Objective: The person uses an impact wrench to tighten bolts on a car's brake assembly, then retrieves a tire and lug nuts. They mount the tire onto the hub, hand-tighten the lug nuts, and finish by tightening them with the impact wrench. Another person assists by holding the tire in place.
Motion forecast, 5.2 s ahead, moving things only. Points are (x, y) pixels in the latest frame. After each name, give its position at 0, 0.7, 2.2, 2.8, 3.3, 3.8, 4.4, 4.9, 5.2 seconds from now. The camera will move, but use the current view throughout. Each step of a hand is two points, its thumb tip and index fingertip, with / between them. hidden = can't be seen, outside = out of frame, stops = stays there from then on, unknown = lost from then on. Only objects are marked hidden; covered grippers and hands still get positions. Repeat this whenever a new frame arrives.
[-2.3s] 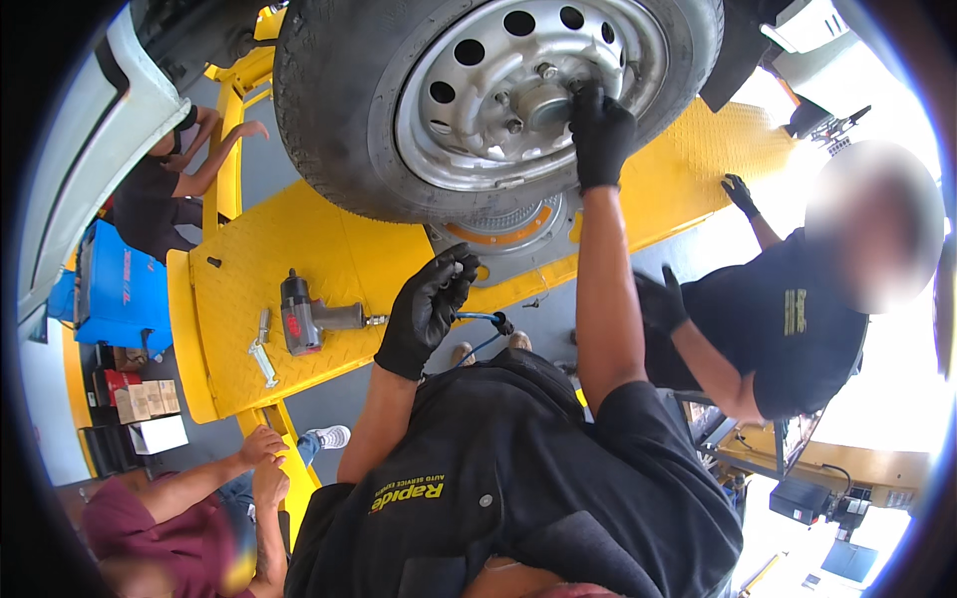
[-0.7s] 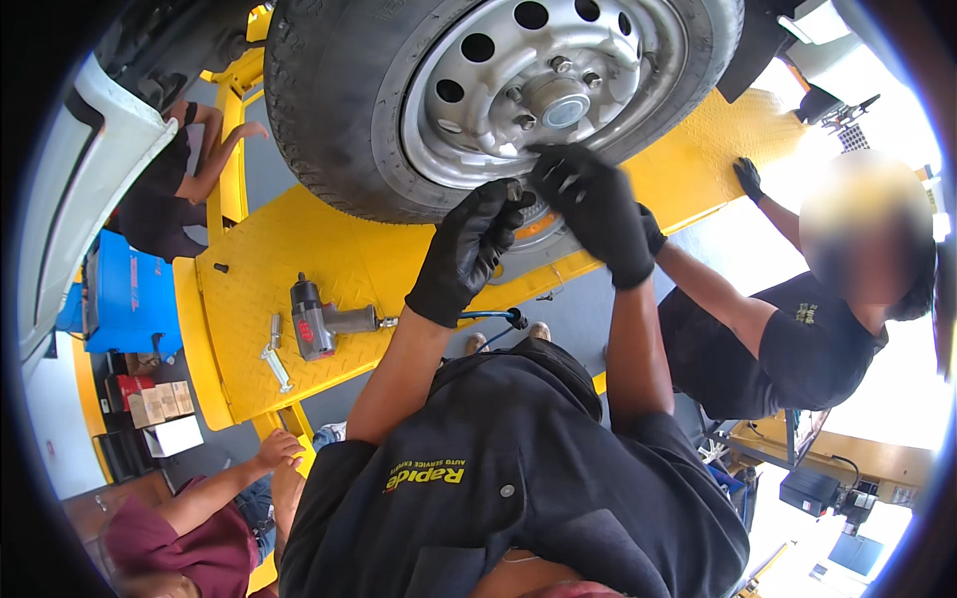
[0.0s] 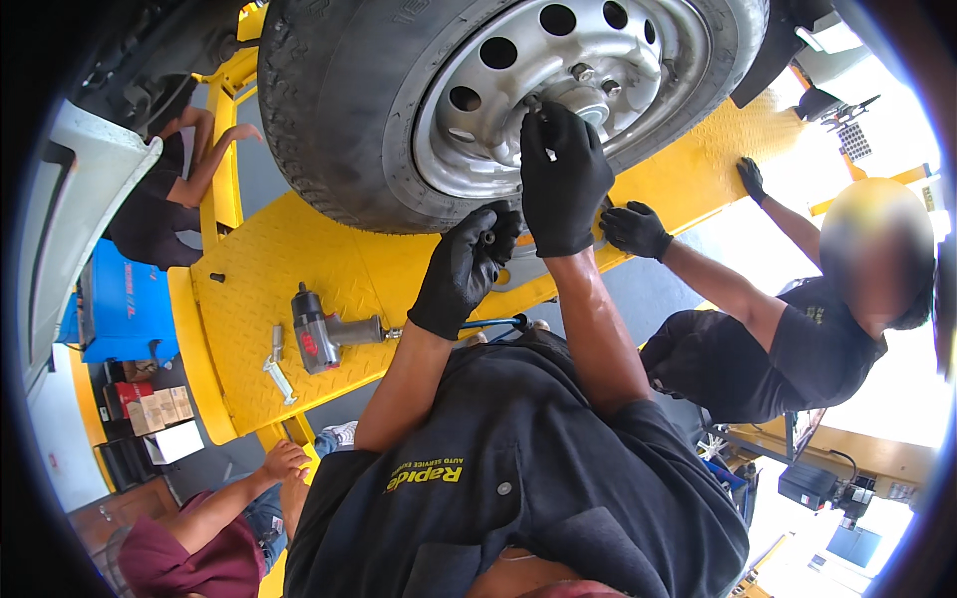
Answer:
metal lug nut: (487, 238) (488, 231) (495, 233) (487, 234) (504, 207) (524, 177) hidden hidden hidden
left hand: (485, 214)/(502, 207) (485, 210)/(503, 204) (493, 213)/(507, 205) (485, 214)/(499, 202) (511, 149)/(535, 141) (510, 134)/(531, 126) (509, 135)/(530, 125) (502, 140)/(522, 125) (496, 177)/(516, 164)

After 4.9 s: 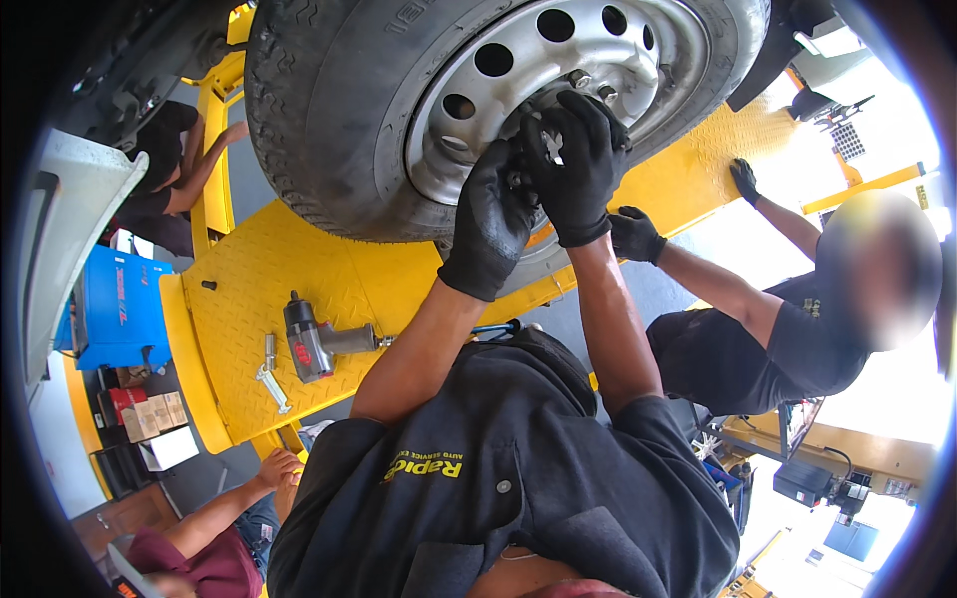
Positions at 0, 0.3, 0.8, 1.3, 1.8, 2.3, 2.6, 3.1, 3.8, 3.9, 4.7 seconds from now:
metal lug nut: hidden hidden (489, 245) (477, 262) (492, 268) (496, 260) (513, 252) (550, 195) (595, 126) stops
left hand: (496, 148)/(517, 133) (490, 185)/(510, 172) (478, 221)/(495, 205) (466, 231)/(483, 217) (475, 244)/(499, 226) (466, 233)/(498, 217) (479, 226)/(512, 208) (518, 193)/(543, 176) (506, 235)/(517, 215) (507, 235)/(516, 216) (506, 224)/(511, 210)
right hand: (533, 126)/(549, 110) (531, 135)/(545, 113) (539, 123)/(553, 110) (526, 122)/(543, 105) (524, 115)/(552, 94) (529, 115)/(555, 101) (525, 116)/(542, 96) (560, 206)/(563, 188) (574, 135)/(581, 133) (570, 136)/(579, 134) (567, 137)/(569, 138)

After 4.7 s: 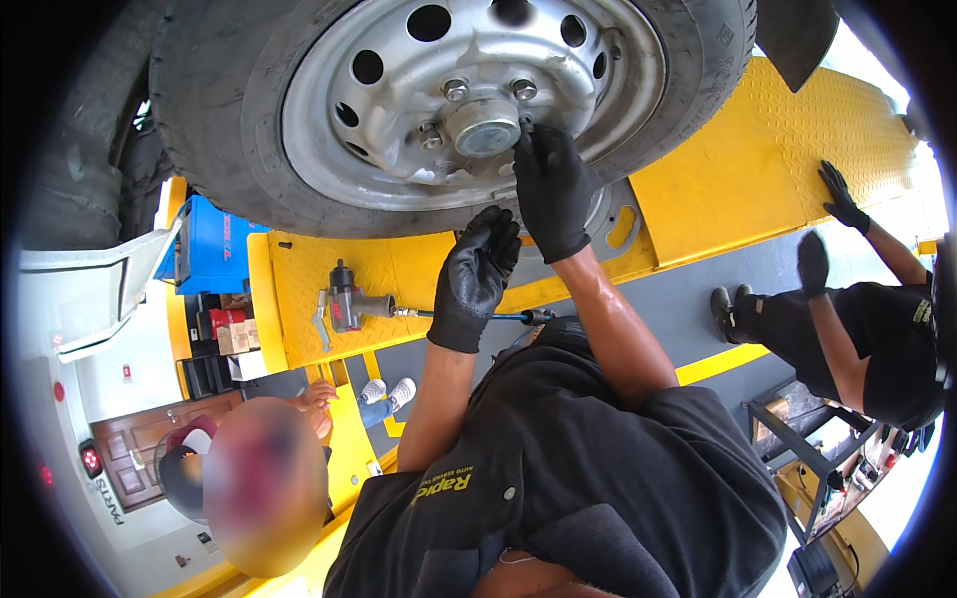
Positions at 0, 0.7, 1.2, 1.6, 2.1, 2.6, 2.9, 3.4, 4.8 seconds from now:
grey and red impact wrench: (347, 299) (347, 299) (347, 299) (347, 299) (347, 299) (347, 299) (352, 295) (400, 345) (552, 448)
long chrome socket: (321, 302) (321, 302) (321, 302) (321, 302) (321, 302) (325, 285) (327, 276) (310, 294) (503, 387)
left hand: (478, 228)/(491, 211) (507, 227)/(521, 209) (472, 258)/(481, 242) (479, 261)/(489, 248) (451, 273)/(462, 259) (317, 293)/(316, 280) (336, 281)/(334, 273) (294, 269)/(300, 260) (568, 488)/(534, 448)
right hand: (525, 138)/(533, 137) (522, 132)/(538, 123) (535, 138)/(533, 147) (534, 132)/(536, 144) (532, 139)/(531, 141) (397, 285)/(386, 253) (375, 301)/(366, 266) (420, 374)/(399, 358) (531, 410)/(533, 388)

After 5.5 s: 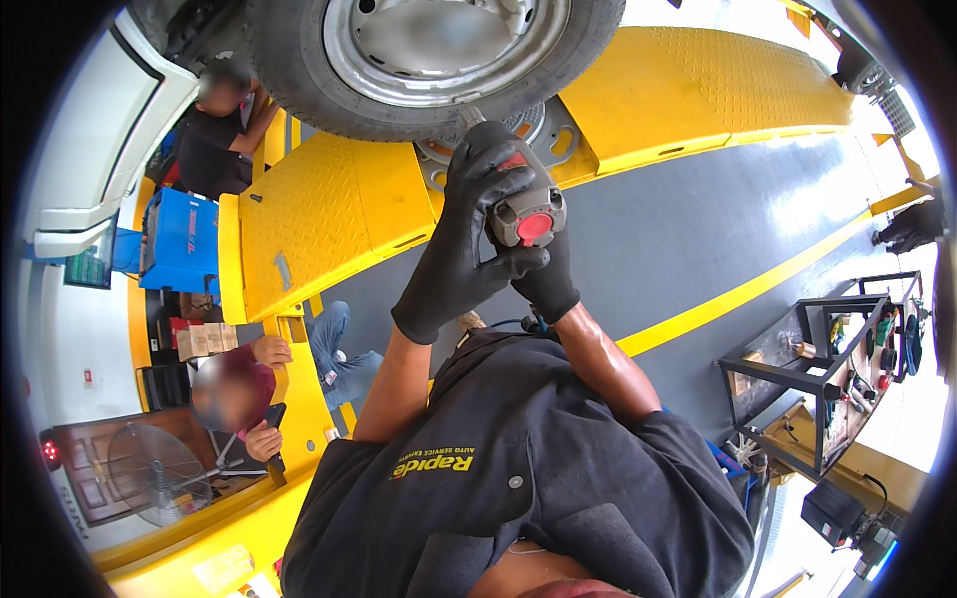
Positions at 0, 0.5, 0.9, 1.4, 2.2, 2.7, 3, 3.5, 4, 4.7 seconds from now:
grey and red impact wrench: (517, 190) (525, 185) (492, 197) (494, 130) (490, 123) (487, 87) (504, 65) (492, 73) (530, 134) (511, 108)
long chrome socket: (473, 117) (492, 110) (449, 105) (457, 63) (451, 57) (456, 15) (454, 7) (448, 3) (489, 62) (480, 37)
left hand: (546, 258)/(523, 172) (554, 241)/(529, 165) (450, 121)/(474, 109) (453, 70)/(476, 63) (456, 59)/(473, 58) (441, 24)/(482, 15) (452, 20)/(487, 19) (446, 11)/(477, 12) (482, 59)/(516, 59) (492, 48)/(500, 57)
right hand: (491, 232)/(494, 202) (498, 228)/(507, 188) (499, 243)/(490, 209) (504, 195)/(495, 169) (508, 169)/(507, 162) (513, 150)/(510, 139) (516, 144)/(516, 132) (510, 143)/(512, 129) (512, 196)/(514, 184) (497, 142)/(510, 131)

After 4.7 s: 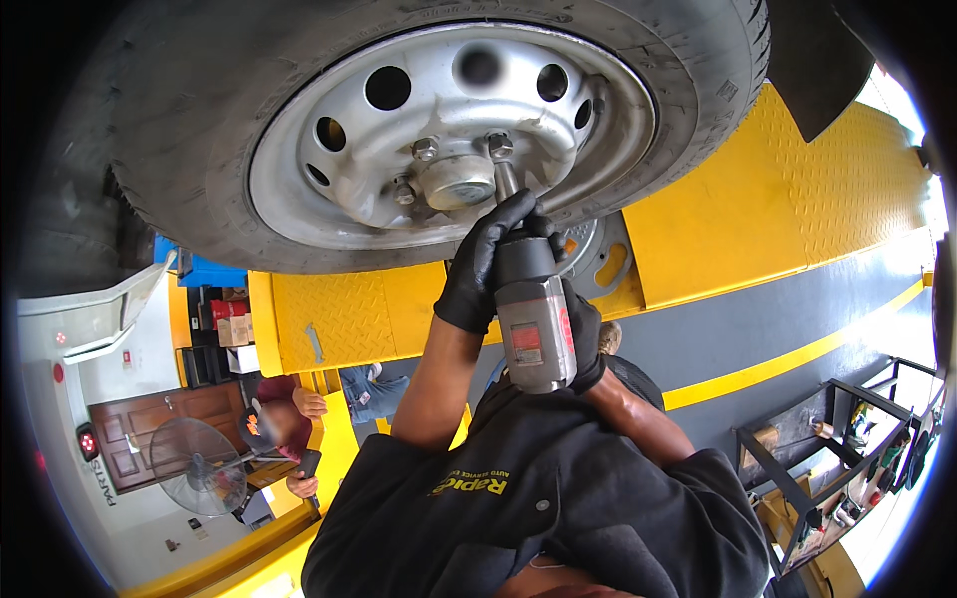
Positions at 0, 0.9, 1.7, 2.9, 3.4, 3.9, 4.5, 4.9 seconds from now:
grey and red impact wrench: (534, 314) (489, 348) (482, 329) (565, 305) (556, 295) (562, 291) (515, 344) (482, 320)
long chrome socket: (505, 179) (448, 203) (439, 180) (519, 147) (516, 159) (516, 156) (447, 214) (431, 186)
left hand: (523, 195)/(533, 209) (428, 223)/(468, 231) (431, 196)/(443, 221) (517, 167)/(556, 170) (578, 384)/(579, 372) (502, 211)/(538, 194) (426, 236)/(478, 227) (409, 207)/(460, 214)
right hand: (522, 314)/(539, 298) (486, 361)/(497, 328) (488, 331)/(495, 306) (544, 327)/(560, 284) (535, 318)/(540, 286) (544, 308)/(551, 274) (515, 347)/(518, 316) (478, 340)/(486, 303)

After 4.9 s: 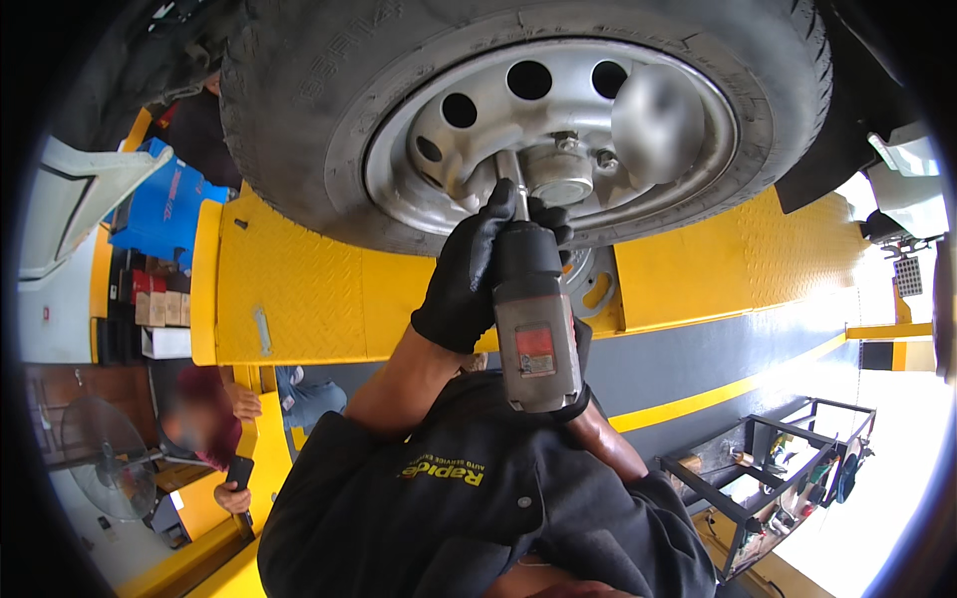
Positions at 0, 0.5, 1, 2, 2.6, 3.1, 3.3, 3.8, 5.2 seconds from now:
grey and red impact wrench: (534, 318) (533, 335) (522, 312) (574, 307) (581, 307) (549, 337) (532, 328) (542, 317) (529, 314)
long chrome socket: (510, 176) (520, 215) (523, 211) (570, 193) (566, 157) (517, 187) (509, 183) (514, 173) (523, 200)
left hand: (493, 190)/(543, 210) (503, 220)/(543, 229) (515, 204)/(540, 217) (570, 206)/(591, 216) (554, 170)/(604, 186) (512, 196)/(559, 206) (495, 198)/(537, 207) (514, 182)/(549, 202) (519, 205)/(544, 220)
right hand: (510, 340)/(523, 305) (521, 344)/(536, 312) (527, 319)/(543, 293) (569, 319)/(581, 304) (559, 321)/(572, 288) (543, 337)/(554, 308) (520, 342)/(534, 313) (505, 351)/(527, 315) (531, 319)/(545, 292)

